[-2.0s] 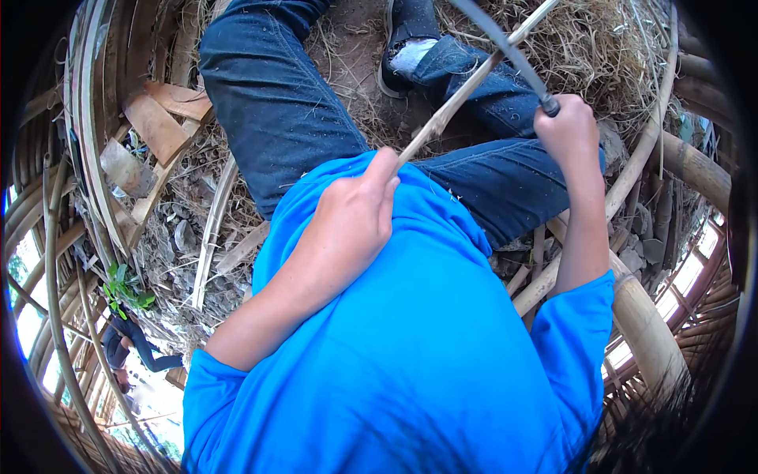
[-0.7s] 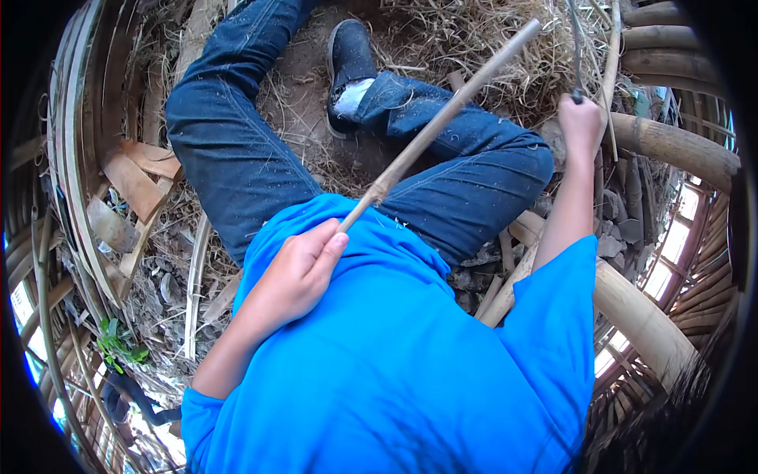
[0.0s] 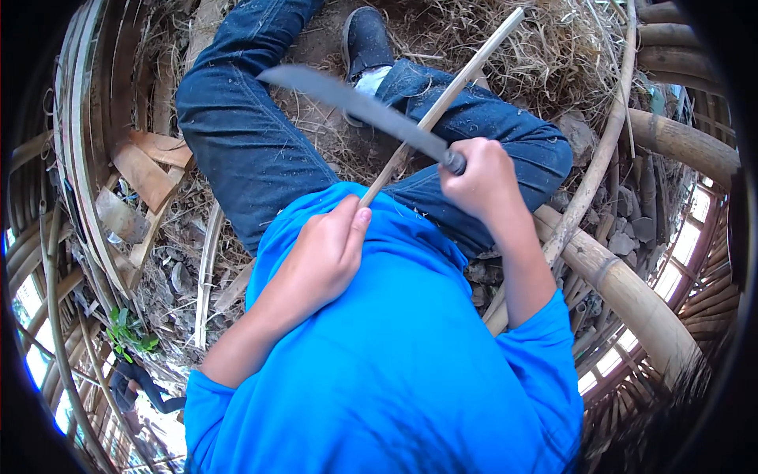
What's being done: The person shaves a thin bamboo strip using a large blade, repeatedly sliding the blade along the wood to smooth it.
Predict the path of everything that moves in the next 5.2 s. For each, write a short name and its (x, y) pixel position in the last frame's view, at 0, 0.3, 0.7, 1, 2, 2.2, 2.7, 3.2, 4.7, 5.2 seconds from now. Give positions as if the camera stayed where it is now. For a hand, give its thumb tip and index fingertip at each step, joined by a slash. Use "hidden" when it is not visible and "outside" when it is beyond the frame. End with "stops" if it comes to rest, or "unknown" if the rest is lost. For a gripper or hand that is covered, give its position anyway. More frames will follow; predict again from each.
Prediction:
large machete with dark handle: (370, 110) (387, 76) (498, 45) (461, 54) (452, 74) (494, 58) (454, 85) (421, 81) (551, 92) (500, 57)
thin bamboo strip: (417, 134) (399, 127) (416, 146) (405, 133) (397, 137) (410, 148) (401, 134) (402, 149) (407, 118) outside
left hand: (365, 205)/(354, 223) (357, 199)/(349, 215) (368, 211)/(358, 230) (360, 202)/(355, 222) (364, 199)/(358, 217) (365, 209)/(358, 230) (361, 189)/(351, 226) (367, 206)/(358, 242) (339, 192)/(315, 223) outside/(305, 30)
right hand: (451, 155)/(454, 158) (456, 140)/(463, 142) (513, 95)/(519, 97) (499, 107)/(504, 111) (466, 126)/(470, 130) (494, 104)/(497, 110) (476, 130)/(482, 135) (473, 122)/(479, 126) (533, 91)/(529, 101) (455, 99)/(463, 118)

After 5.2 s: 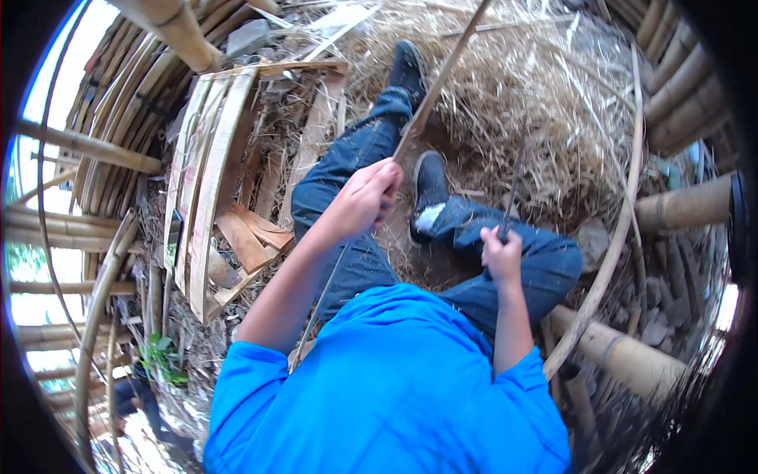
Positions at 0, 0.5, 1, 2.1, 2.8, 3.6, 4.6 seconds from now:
large machete with dark handle: (514, 190) (543, 187) (536, 198) (508, 190) (460, 198) (477, 197) (580, 158)
thin bamboo strip: (397, 160) (393, 199) (383, 215) (468, 175) (467, 220) (446, 262) (431, 224)
left hand: (392, 159)/(391, 184) (488, 151)/(479, 153) (464, 161)/(458, 154) (452, 207)/(440, 227) (422, 260)/(414, 257) (418, 311)/(407, 313) (399, 280)/(392, 289)
right hand: (483, 226)/(489, 239) (500, 224)/(507, 240) (500, 231)/(507, 249) (501, 219)/(512, 238) (497, 249)/(501, 251) (518, 241)/(522, 241) (591, 200)/(593, 206)

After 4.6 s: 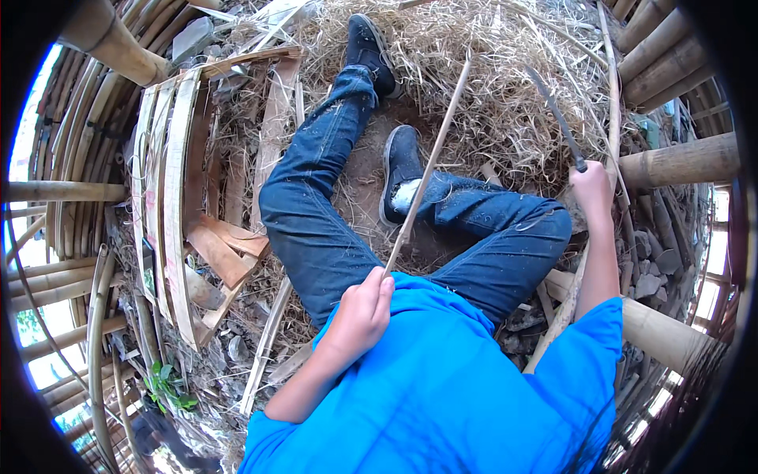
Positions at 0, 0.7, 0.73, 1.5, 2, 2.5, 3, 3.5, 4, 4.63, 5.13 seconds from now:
large machete with dark handle: (559, 118) (406, 181) (425, 166) (379, 193) (416, 152) (553, 108) (440, 117) (530, 181) (417, 172) (554, 126) (404, 182)
thin bamboo strip: (412, 211) (421, 234) (427, 239) (415, 213) (410, 228) (424, 236) (427, 237) (410, 216) (431, 229) (446, 248) (412, 213)
left hand: (388, 277)/(382, 287) (411, 291)/(401, 298) (413, 293)/(404, 299) (394, 267)/(393, 284) (400, 287)/(392, 296) (395, 292)/(393, 302) (406, 299)/(399, 307) (386, 271)/(385, 294) (411, 297)/(405, 309) (411, 316)/(407, 329) (393, 263)/(389, 280)
right hand: (575, 161)/(578, 167) (478, 197)/(481, 190) (485, 190)/(487, 181) (460, 225)/(464, 226) (478, 195)/(481, 191) (561, 150)/(563, 156) (498, 170)/(498, 168) (515, 182)/(517, 194) (473, 207)/(476, 207) (554, 146)/(558, 148) (460, 225)/(463, 224)

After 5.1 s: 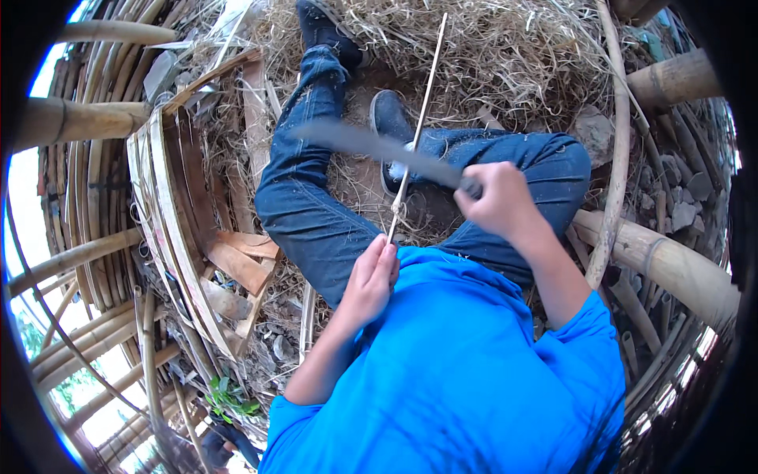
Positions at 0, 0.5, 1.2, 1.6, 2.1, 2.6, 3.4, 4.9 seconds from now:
large machete with dark handle: (391, 152) (500, 80) (508, 71) (407, 161) (547, 109) (519, 100) (491, 73) (517, 105)
thin bamboo strip: (404, 184) (422, 203) (449, 217) (432, 212) (435, 199) (445, 188) (456, 219) (335, 177)
left hand: (393, 242)/(394, 260) (413, 274)/(405, 277) (428, 280)/(417, 283) (421, 277)/(411, 282) (423, 271)/(417, 279) (416, 255)/(418, 279) (434, 273)/(428, 282) (343, 234)/(349, 258)
right hand: (462, 187)/(466, 185) (544, 133)/(546, 130) (539, 124)/(541, 126) (489, 187)/(490, 187) (553, 128)/(559, 131) (504, 145)/(519, 160) (538, 130)/(544, 134) (494, 172)/(506, 189)

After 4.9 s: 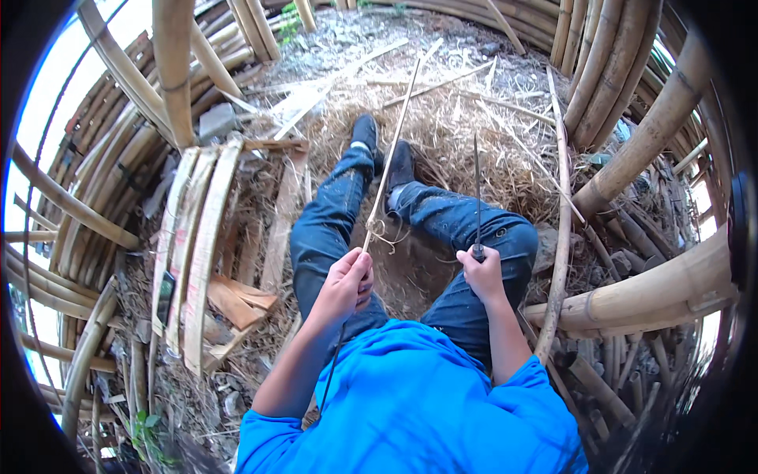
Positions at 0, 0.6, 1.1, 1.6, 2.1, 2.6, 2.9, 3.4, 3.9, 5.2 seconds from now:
large machete with dark handle: (477, 207) (473, 219) (457, 214) (413, 192) (457, 178) (458, 175) (462, 144) (496, 182) (493, 177) (434, 174)
thin bamboo strip: (375, 213) (387, 165) (394, 141) (385, 74) (420, 153) (419, 195) (409, 168) (433, 170) (435, 166) (399, 154)
left hand: (369, 250)/(368, 268) (396, 158)/(391, 167) (419, 71)/(419, 95) outside (395, 137)/(385, 113) (339, 299)/(329, 302) (341, 257)/(340, 264) (415, 231)/(407, 234) (427, 213)/(424, 214) (369, 292)/(367, 289)
right hand: (461, 252)/(468, 264) (451, 265)/(462, 280) (423, 270)/(429, 286) (364, 260)/(379, 269) (396, 215)/(413, 223) (406, 199)/(419, 211) (415, 168)/(421, 180) (450, 202)/(455, 212) (447, 201)/(451, 211) (384, 220)/(400, 225)

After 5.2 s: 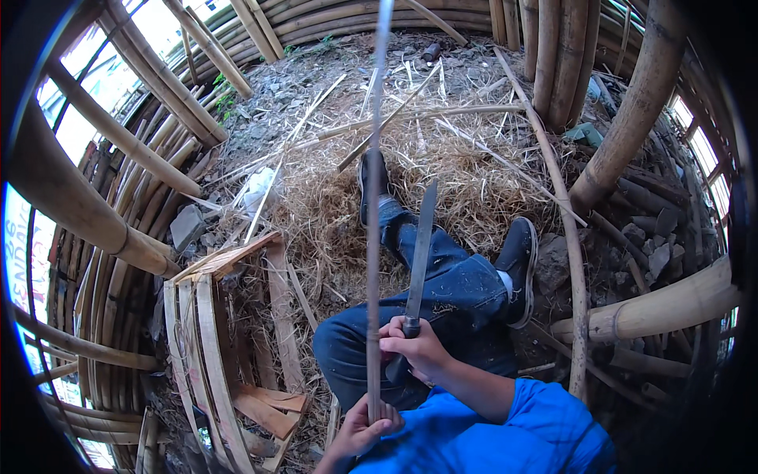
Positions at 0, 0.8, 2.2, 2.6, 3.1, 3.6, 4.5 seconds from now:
large machete with dark handle: (419, 267) (421, 262) (364, 301) (376, 310) (437, 291) (521, 266) (502, 308)
thin bamboo strip: (373, 255) (298, 302) (331, 336) (334, 345) (369, 316) (402, 267) (338, 216)
left hand: (388, 415)/(386, 410) (358, 380)/(359, 384) (372, 410)/(378, 412) (376, 428)/(376, 431) (367, 348)/(369, 319) (424, 282)/(420, 273) (505, 174)/(496, 161)
right hand: (381, 338)/(398, 338) (397, 335)/(410, 338) (357, 374)/(375, 370) (362, 391)/(381, 383) (417, 366)/(435, 357) (518, 316)/(521, 330) (486, 324)/(488, 336)

